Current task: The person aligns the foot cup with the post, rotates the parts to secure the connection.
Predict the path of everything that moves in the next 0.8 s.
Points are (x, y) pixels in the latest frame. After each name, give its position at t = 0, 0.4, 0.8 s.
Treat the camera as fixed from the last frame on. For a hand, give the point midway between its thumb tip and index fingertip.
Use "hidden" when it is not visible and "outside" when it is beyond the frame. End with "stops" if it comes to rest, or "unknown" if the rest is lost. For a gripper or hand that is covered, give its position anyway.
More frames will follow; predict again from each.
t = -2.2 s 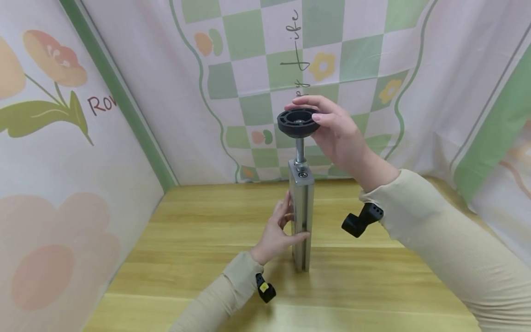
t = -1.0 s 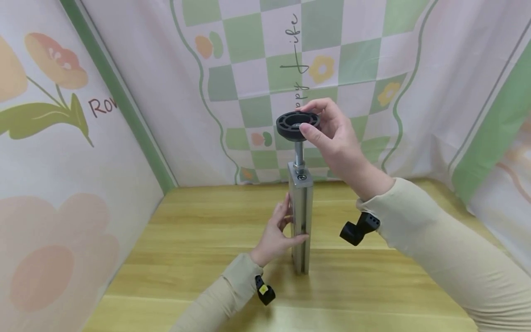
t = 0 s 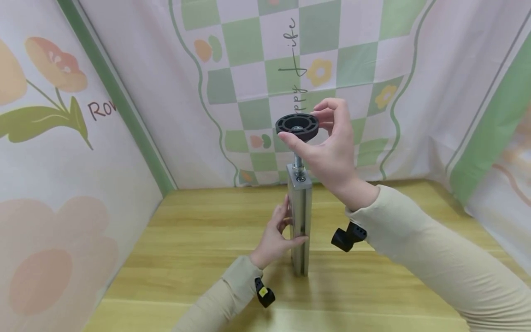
right hand: (309, 124) (310, 111) (306, 114)

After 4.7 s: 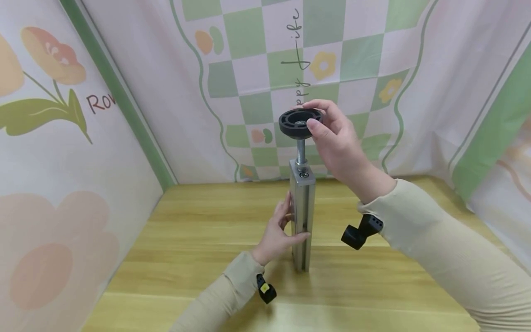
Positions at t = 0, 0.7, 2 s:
right hand: (316, 115) (314, 116) (314, 104)

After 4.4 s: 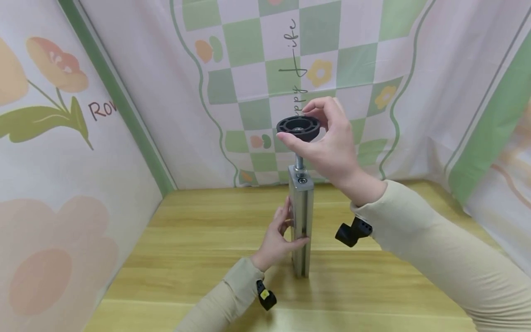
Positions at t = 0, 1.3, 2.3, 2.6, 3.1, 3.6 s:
right hand: (303, 125) (310, 115) (304, 123) (304, 124) (313, 106) (308, 113)

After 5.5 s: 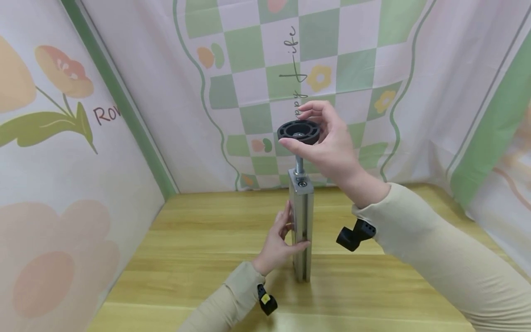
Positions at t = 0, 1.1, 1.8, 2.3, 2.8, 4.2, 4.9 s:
right hand: (302, 127) (308, 128) (309, 129) (312, 133) (308, 134) (299, 128) (299, 127)

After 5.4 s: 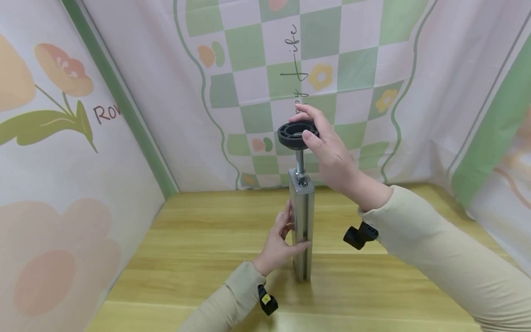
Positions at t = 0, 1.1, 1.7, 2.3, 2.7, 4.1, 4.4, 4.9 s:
right hand: (310, 119) (316, 119) (312, 112) (314, 124) (313, 127) (310, 136) (321, 119) (315, 120)

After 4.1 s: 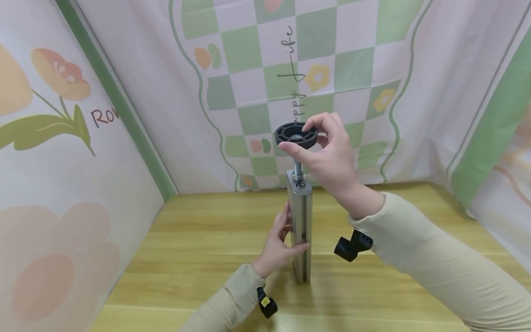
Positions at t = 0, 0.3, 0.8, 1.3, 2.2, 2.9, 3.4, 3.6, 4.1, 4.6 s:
right hand: (305, 138) (316, 121) (310, 121) (311, 126) (310, 128) (304, 136) (304, 137) (304, 136) (309, 113) (309, 123)

